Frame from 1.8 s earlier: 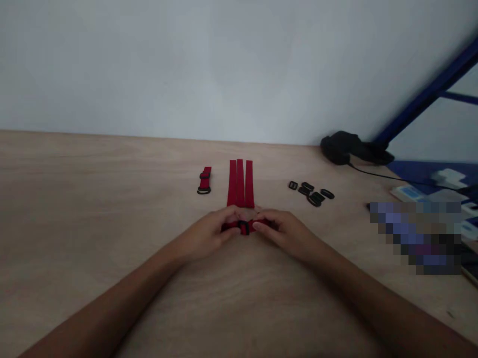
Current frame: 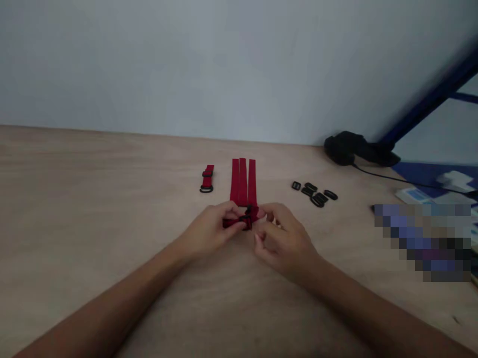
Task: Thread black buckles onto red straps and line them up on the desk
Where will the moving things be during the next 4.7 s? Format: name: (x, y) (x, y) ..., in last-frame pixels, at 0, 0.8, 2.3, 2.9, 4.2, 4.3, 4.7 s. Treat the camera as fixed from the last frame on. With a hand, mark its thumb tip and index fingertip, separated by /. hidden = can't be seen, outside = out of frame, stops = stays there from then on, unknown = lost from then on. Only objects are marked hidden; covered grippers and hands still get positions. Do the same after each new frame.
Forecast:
red strap with black buckle and ring: (245, 218) (246, 226) (249, 226) (248, 231) (251, 231) (253, 231) (249, 227)
left hand: (247, 226)/(250, 221) (244, 225)/(249, 220) (249, 232)/(248, 235) (252, 239)/(264, 221) (253, 233)/(244, 234) (253, 234)/(246, 236) (241, 226)/(238, 227)
right hand: (259, 234)/(258, 239) (260, 235)/(253, 242) (258, 229)/(264, 240) (256, 228)/(260, 242) (253, 236)/(252, 223) (249, 248)/(247, 227) (259, 238)/(254, 226)

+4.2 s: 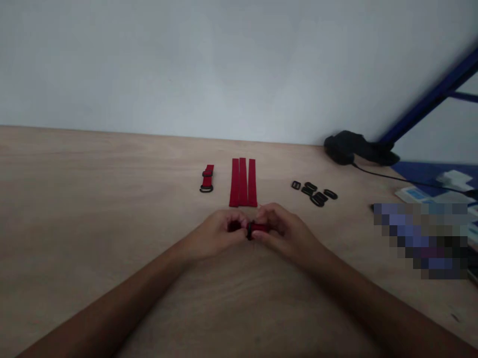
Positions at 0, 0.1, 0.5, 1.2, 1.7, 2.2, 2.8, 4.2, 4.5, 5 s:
left hand: (254, 232)/(244, 233) (254, 233)/(247, 235) (241, 225)/(239, 227) (241, 224)/(240, 220) (233, 230)/(235, 224) (229, 229)/(240, 223) (253, 241)/(262, 228) (249, 238)/(257, 225) (245, 236)/(248, 218) (240, 234)/(246, 212)
right hand: (253, 235)/(253, 223) (250, 247)/(248, 226) (260, 237)/(255, 225) (262, 236)/(257, 225) (253, 246)/(248, 227) (258, 237)/(250, 226) (257, 239)/(245, 227) (262, 235)/(257, 230) (263, 233)/(259, 228) (265, 232)/(261, 227)

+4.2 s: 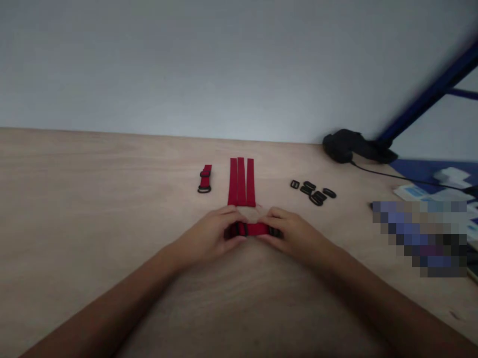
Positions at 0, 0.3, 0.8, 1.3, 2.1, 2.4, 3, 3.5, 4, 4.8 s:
left hand: (247, 239)/(255, 226) (244, 236)/(246, 218) (238, 235)/(244, 212) (244, 239)/(250, 240) (238, 232)/(242, 229) (243, 234)/(243, 232) (245, 239)/(252, 239) (246, 232)/(241, 233) (245, 231)/(244, 240) (248, 239)/(259, 212)
right hand: (261, 235)/(255, 230) (261, 233)/(258, 228) (264, 232)/(259, 227) (245, 243)/(240, 227) (248, 244)/(245, 229) (247, 246)/(245, 230) (250, 244)/(249, 234) (246, 243)/(246, 228) (246, 241)/(245, 229) (257, 240)/(250, 227)

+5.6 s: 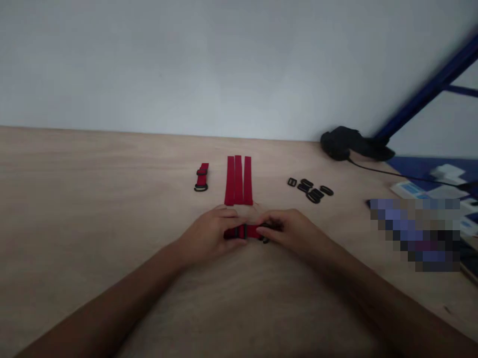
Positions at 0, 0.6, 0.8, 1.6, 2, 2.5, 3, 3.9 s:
red strap with black buckle and ring: (247, 232) (248, 227) (247, 225) (233, 242) (231, 238) (221, 241) (168, 192) (188, 170)
left hand: (248, 242)/(254, 225) (235, 232)/(246, 219) (232, 229)/(244, 225) (230, 234)/(240, 231) (231, 247)/(236, 231) (216, 257)/(225, 247) (161, 213)/(170, 195) (205, 194)/(206, 182)
right hand: (258, 230)/(255, 232) (266, 228)/(262, 226) (258, 230)/(250, 219) (250, 229)/(240, 218) (250, 229)/(244, 222) stops

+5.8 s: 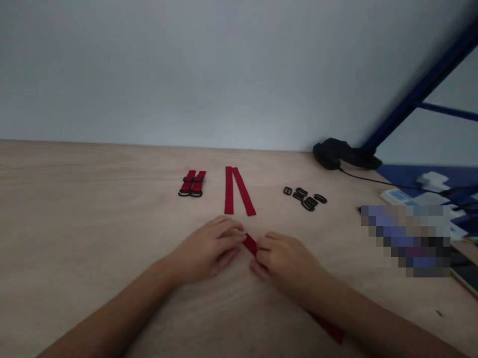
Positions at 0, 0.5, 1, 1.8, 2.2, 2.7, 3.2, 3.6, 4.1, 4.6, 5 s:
red strap: (288, 283) (252, 253) (252, 253) (265, 255) (263, 245) (260, 246) (261, 245) (261, 246) (263, 244) (265, 235) (268, 234)
black slider buckle: (288, 191) (288, 191) (288, 191) (276, 195) (262, 211) (265, 213) (259, 220) (253, 228) (238, 225) (223, 227) (226, 231)
left hand: (237, 250)/(251, 241) (234, 238)/(239, 220) (233, 237)/(243, 214) (236, 250)/(245, 245) (237, 249)/(243, 249) (237, 245)/(243, 243) (238, 243)/(242, 243) (245, 243)/(252, 212) (235, 236)/(243, 222) (224, 233)/(230, 225) (225, 236)/(236, 223)
right hand: (252, 263)/(256, 265) (252, 235)/(246, 220) (242, 243)/(236, 216) (268, 212)/(268, 201) (261, 218)/(261, 209) (267, 211)/(270, 217) (272, 214)/(265, 209) (253, 224)/(249, 215) (245, 242)/(242, 236) (252, 242)/(247, 233) (249, 244)/(244, 235)

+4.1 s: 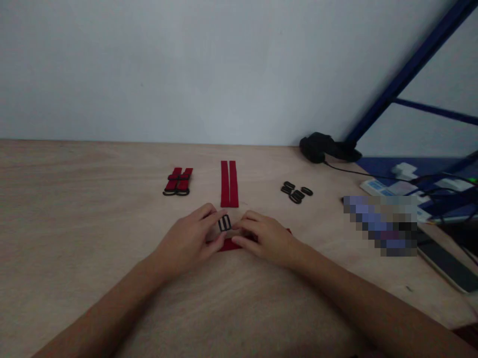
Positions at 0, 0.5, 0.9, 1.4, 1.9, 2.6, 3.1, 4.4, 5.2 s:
red strap: (252, 240) (254, 230) (258, 229) (258, 232) (263, 232) (265, 236) (264, 235) (238, 236) (234, 235)
black slider buckle: (225, 223) (210, 225) (213, 229) (218, 231) (218, 229) (230, 234) (230, 231) (229, 235) (228, 236)
left hand: (223, 234)/(232, 218) (213, 231)/(219, 222) (214, 234)/(225, 219) (215, 237)/(226, 230) (217, 234)/(228, 223) (232, 243)/(243, 226) (232, 240)/(229, 234) (229, 244)/(234, 239) (231, 243)/(233, 235)
right hand: (235, 238)/(231, 232) (242, 238)/(237, 230) (239, 240)/(234, 231) (240, 241)/(235, 233) (240, 247)/(239, 239) (238, 230)/(237, 228) (237, 232)/(232, 225) (239, 232)/(233, 232) (232, 236)/(240, 235)

